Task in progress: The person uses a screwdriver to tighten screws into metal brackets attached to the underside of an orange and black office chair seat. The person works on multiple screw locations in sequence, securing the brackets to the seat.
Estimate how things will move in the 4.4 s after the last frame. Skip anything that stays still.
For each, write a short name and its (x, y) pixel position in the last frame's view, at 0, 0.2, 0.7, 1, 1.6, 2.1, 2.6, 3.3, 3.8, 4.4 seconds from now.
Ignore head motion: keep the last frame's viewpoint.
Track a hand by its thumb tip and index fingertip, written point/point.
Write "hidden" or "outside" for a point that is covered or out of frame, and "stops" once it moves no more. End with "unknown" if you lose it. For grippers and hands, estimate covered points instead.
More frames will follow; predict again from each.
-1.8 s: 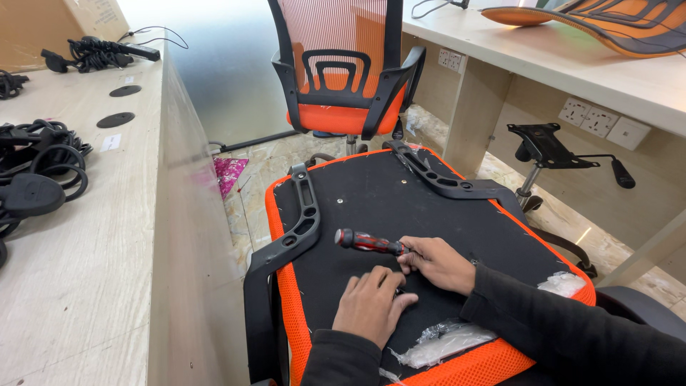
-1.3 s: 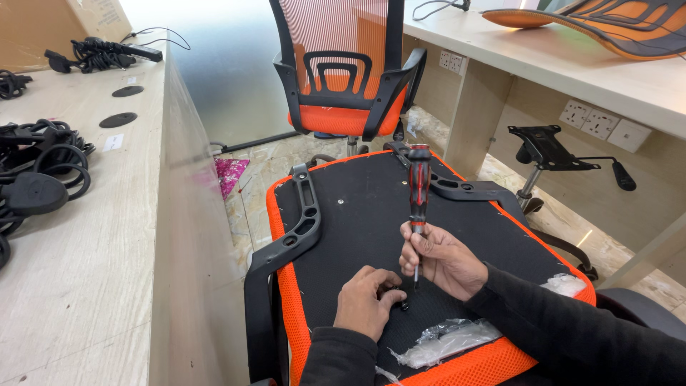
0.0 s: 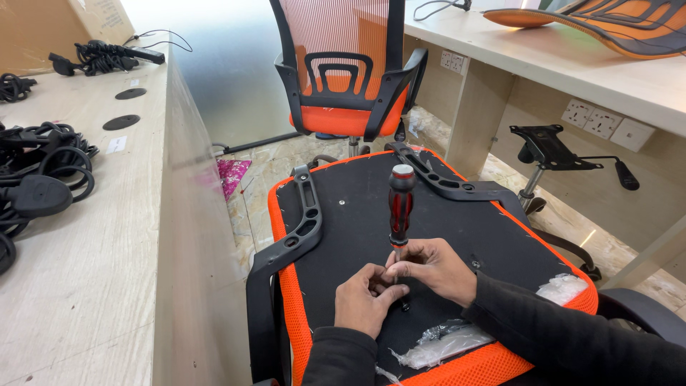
red and black screwdriver: (400, 220) (399, 222) (391, 236) (394, 230) (394, 232) (396, 226) (391, 226) (395, 226) stops

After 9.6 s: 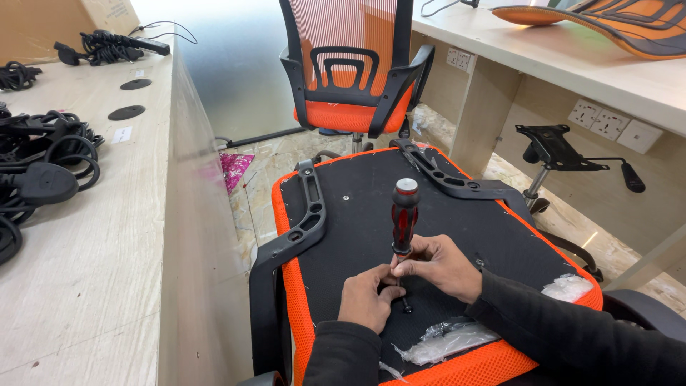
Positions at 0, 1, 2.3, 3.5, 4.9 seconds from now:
left hand: (400, 289)/(400, 278) (400, 287)/(410, 278) (373, 273)/(378, 273) (408, 288)/(397, 281) (400, 291)/(397, 287)

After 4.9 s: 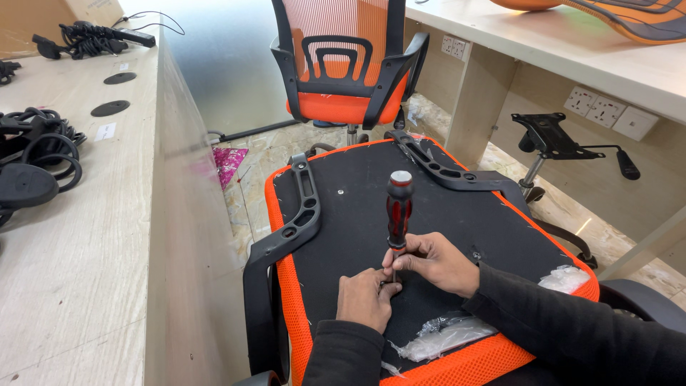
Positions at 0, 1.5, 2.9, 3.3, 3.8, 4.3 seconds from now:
red and black screwdriver: (398, 224) (393, 231) (457, 157) (478, 156) (481, 164) (468, 165)
left hand: (397, 286)/(394, 282) (397, 286)/(397, 282) (348, 244)/(347, 258) (323, 229)/(284, 221) (325, 236)/(281, 238) (318, 225)/(276, 225)
right hand: (397, 266)/(389, 265) (408, 244)/(379, 234) (458, 176)/(463, 174) (484, 169)/(490, 164) (489, 177)/(495, 173) (473, 176)/(479, 177)

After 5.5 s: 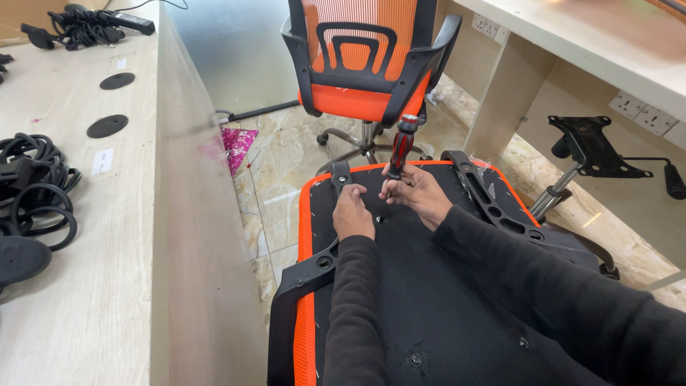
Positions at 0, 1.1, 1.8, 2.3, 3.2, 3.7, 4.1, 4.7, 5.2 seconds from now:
red and black screwdriver: (399, 157) (392, 156) (373, 166) (372, 165) (384, 165) (375, 163) (369, 162) (383, 159) (377, 160)
left hand: (355, 189)/(361, 191) (391, 212)/(383, 208) (388, 222)/(375, 217) (386, 218)/(375, 217) (388, 222)/(379, 209) (387, 220)/(377, 214) (384, 214)/(375, 212) (386, 217)/(376, 213) (386, 220)/(376, 215)
right hand: (390, 180)/(384, 175) (389, 176)/(379, 174) (380, 180)/(369, 178) (373, 197)/(372, 190) (381, 198)/(377, 196) stops

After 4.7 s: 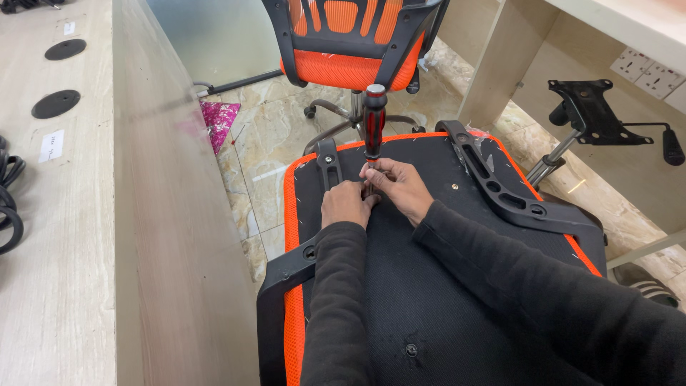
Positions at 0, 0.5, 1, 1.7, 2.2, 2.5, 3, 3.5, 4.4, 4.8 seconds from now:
red and black screwdriver: (373, 134) (366, 136) (372, 135) (371, 147) (361, 145) (354, 135) (363, 131) (376, 127) (405, 122) (377, 243)
right hand: (369, 175)/(363, 174) (366, 178)/(361, 176) (370, 178)/(365, 178) (366, 181)/(366, 176) (366, 178)/(364, 176) (364, 177)/(359, 175) (366, 174)/(360, 173) (369, 171)/(364, 171) (388, 165)/(382, 167) (418, 229)/(402, 227)

